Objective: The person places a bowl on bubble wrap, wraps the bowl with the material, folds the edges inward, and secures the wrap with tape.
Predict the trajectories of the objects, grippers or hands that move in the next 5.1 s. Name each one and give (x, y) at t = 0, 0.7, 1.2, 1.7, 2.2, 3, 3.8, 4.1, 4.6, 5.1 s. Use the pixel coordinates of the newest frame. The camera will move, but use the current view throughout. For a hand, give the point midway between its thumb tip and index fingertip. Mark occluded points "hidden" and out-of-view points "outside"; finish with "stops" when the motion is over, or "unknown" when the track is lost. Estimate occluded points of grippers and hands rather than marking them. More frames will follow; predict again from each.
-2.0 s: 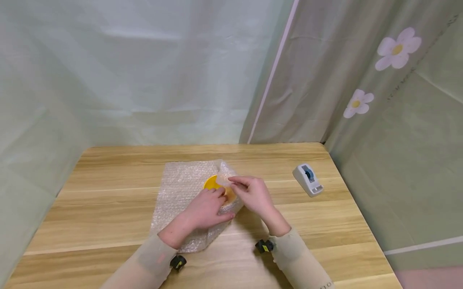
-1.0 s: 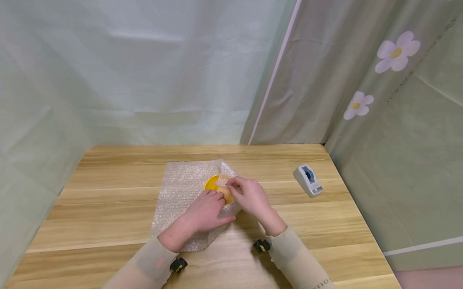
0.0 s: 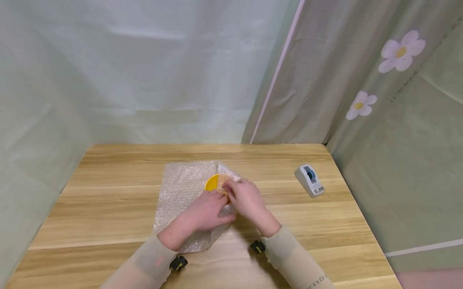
bubble wrap sheet: (190, 197) (191, 197) (191, 196) (190, 197) (191, 198) (191, 206) stops
left hand: (225, 208) (223, 210) (222, 211) (220, 212) (211, 211) (165, 186) (154, 168) (156, 166) stops
right hand: (216, 189) (215, 195) (215, 196) (215, 197) (215, 201) stops

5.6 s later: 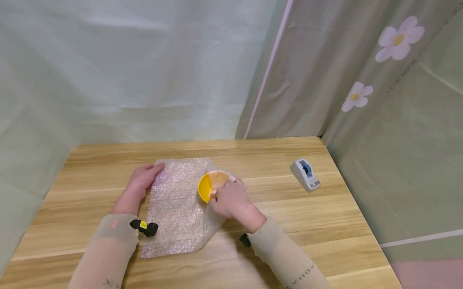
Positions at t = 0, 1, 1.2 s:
left hand: (149, 164) (159, 164) (156, 161)

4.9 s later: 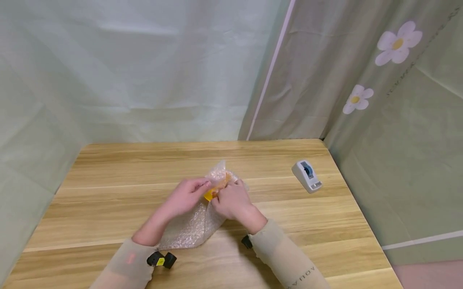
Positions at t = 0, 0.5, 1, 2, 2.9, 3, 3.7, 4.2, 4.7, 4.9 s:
bubble wrap sheet: (201, 209) (205, 209) (207, 210) (209, 209) (210, 208) (210, 208) (209, 209) (204, 210) (201, 207) (197, 205)
left hand: (206, 184) (211, 190) (205, 196) (211, 209) (208, 211) (209, 210) (206, 209) (194, 208) (169, 210) (149, 199)

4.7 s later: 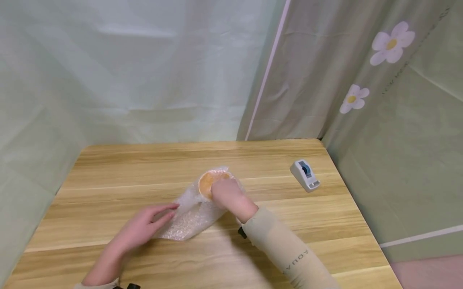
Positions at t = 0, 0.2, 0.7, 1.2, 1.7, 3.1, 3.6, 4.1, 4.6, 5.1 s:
bubble wrap sheet: (200, 206) (196, 205) (195, 202) (194, 201) (194, 201) (210, 194) (211, 194) (214, 192) stops
left hand: (168, 209) (149, 199) (140, 205) (137, 210) (135, 206) (190, 180) (197, 184) (202, 185) (204, 183) (204, 188)
right hand: (211, 198) (209, 197) (207, 197) (208, 198) (206, 199) (202, 186) (209, 188) (207, 170) (211, 165) (210, 164)

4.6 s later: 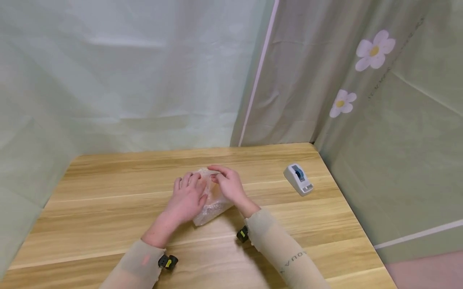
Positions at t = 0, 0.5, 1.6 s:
left hand: (198, 190) (198, 195) (199, 202)

